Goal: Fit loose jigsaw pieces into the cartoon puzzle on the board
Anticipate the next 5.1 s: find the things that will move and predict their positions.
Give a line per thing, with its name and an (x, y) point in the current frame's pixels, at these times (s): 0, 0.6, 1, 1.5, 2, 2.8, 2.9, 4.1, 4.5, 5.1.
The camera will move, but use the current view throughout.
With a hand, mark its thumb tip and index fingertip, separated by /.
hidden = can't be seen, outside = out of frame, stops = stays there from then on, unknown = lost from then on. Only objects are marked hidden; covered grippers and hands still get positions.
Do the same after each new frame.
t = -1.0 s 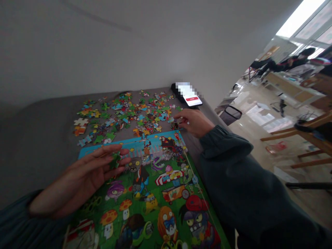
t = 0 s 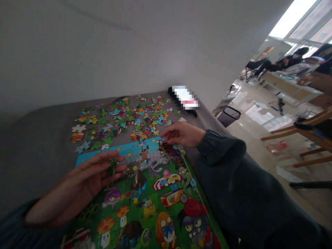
right hand: (168, 143)/(160, 139) (169, 150)/(158, 144) (168, 153)/(157, 147) (167, 155)/(157, 146) (168, 154)/(157, 145) (168, 152)/(157, 145) (168, 152)/(157, 145) (171, 153)/(159, 146) (170, 154)/(159, 145) (168, 160)/(154, 144)

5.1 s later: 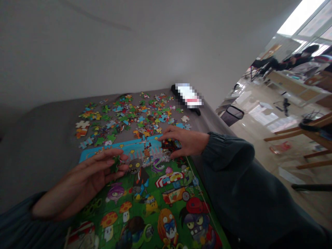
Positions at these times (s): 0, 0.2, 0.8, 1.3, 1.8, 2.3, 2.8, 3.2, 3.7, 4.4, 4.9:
green jigsaw piece: (116, 163) (116, 164) (137, 179) (143, 214) outside outside outside outside hidden hidden hidden
sky-blue jigsaw piece: hidden hidden hidden hidden hidden hidden hidden hidden hidden (167, 115) (173, 136)
left hand: (118, 161)/(123, 154) (118, 161)/(122, 154) (99, 169)/(132, 153) (124, 167)/(132, 162) (129, 175)/(141, 169) (131, 177)/(141, 171) (130, 177)/(141, 172) (129, 177)/(141, 173) (125, 178)/(136, 172) stops
right hand: (170, 159)/(157, 142) (171, 158)/(157, 142) (135, 183)/(129, 177) (150, 213)/(149, 214) outside outside outside (136, 224)/(132, 209) (181, 111)/(173, 100) (165, 117)/(163, 112) (174, 139)/(170, 137)

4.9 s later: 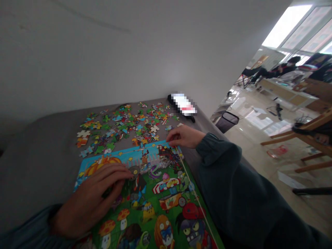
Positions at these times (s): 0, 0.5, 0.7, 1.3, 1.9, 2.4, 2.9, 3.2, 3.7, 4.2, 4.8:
blue jigsaw piece with dark markings: hidden hidden hidden hidden hidden hidden hidden hidden (128, 130) (126, 135) (113, 157)
left hand: (123, 184)/(134, 178) (122, 184)/(134, 179) (122, 183)/(135, 178) (122, 184)/(134, 179) (123, 184)/(135, 181) (123, 183)/(134, 181) (120, 181)/(132, 181) (119, 183)/(131, 181) (119, 188)/(131, 186) (119, 188)/(131, 187) (114, 183)/(118, 162)
right hand: (170, 146)/(167, 144) (170, 148)/(168, 146) (171, 146)/(166, 143) (171, 148)/(168, 145) (167, 128)/(160, 125) (158, 131)/(153, 128) (161, 132)/(155, 131) (133, 133)/(126, 131) (131, 135)/(128, 136) (131, 138)/(125, 134) (115, 164)/(116, 155)

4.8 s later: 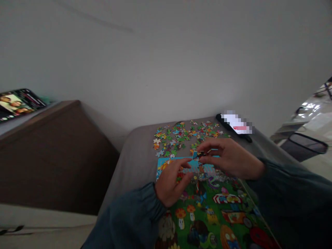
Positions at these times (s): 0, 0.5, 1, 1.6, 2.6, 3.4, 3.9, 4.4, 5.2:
blue jigsaw piece with dark markings: (196, 155) (196, 176) (188, 172) (195, 170) (196, 170) (200, 170) (200, 169) (199, 168) (196, 174)
left hand: (191, 174)/(192, 160) (199, 181)/(197, 183) (195, 175)/(186, 178) (195, 174)/(192, 176) (196, 177)/(196, 185) (201, 180)/(205, 182) (199, 177)/(198, 173) (199, 174)/(196, 171) (199, 180)/(193, 188)
right hand: (199, 160)/(197, 154) (197, 180)/(196, 177) (203, 177)/(206, 179) (202, 172)/(199, 170) (199, 172)/(199, 171) (199, 171)/(200, 172) (201, 168)/(205, 172) (203, 167)/(205, 171) (201, 175)/(199, 179)

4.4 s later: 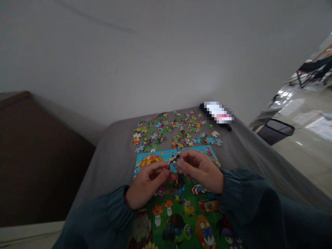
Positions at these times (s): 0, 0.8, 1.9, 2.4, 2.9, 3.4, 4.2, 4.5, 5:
blue jigsaw piece with dark markings: (174, 164) (172, 171) (174, 176) (175, 172) (177, 171) (180, 161) (194, 144) (195, 148) (195, 148)
left hand: (173, 172)/(173, 167) (174, 176)/(169, 186) (171, 182)/(165, 192) (171, 181)/(169, 188) (172, 177)/(168, 188) (175, 185)/(180, 171) (168, 175)/(175, 164) (168, 175)/(176, 166) (168, 175)/(176, 168)
right hand: (177, 164)/(181, 167) (176, 172)/(174, 175) (174, 178)/(175, 182) (174, 175)/(173, 175) (173, 180)/(173, 177) (178, 164)/(178, 167) (197, 143)/(190, 142) (195, 147)/(191, 146) (195, 148)/(191, 149)

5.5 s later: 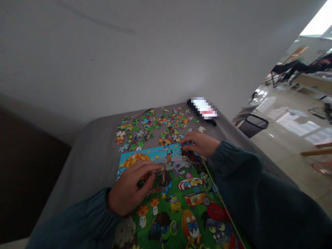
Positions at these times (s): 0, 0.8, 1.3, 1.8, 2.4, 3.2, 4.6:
right hand: (183, 148)/(179, 147) (185, 145)/(182, 147) (185, 147)/(182, 149) (186, 151)/(181, 151) (180, 152)/(179, 145) (184, 147)/(183, 148) (171, 137)/(167, 135)

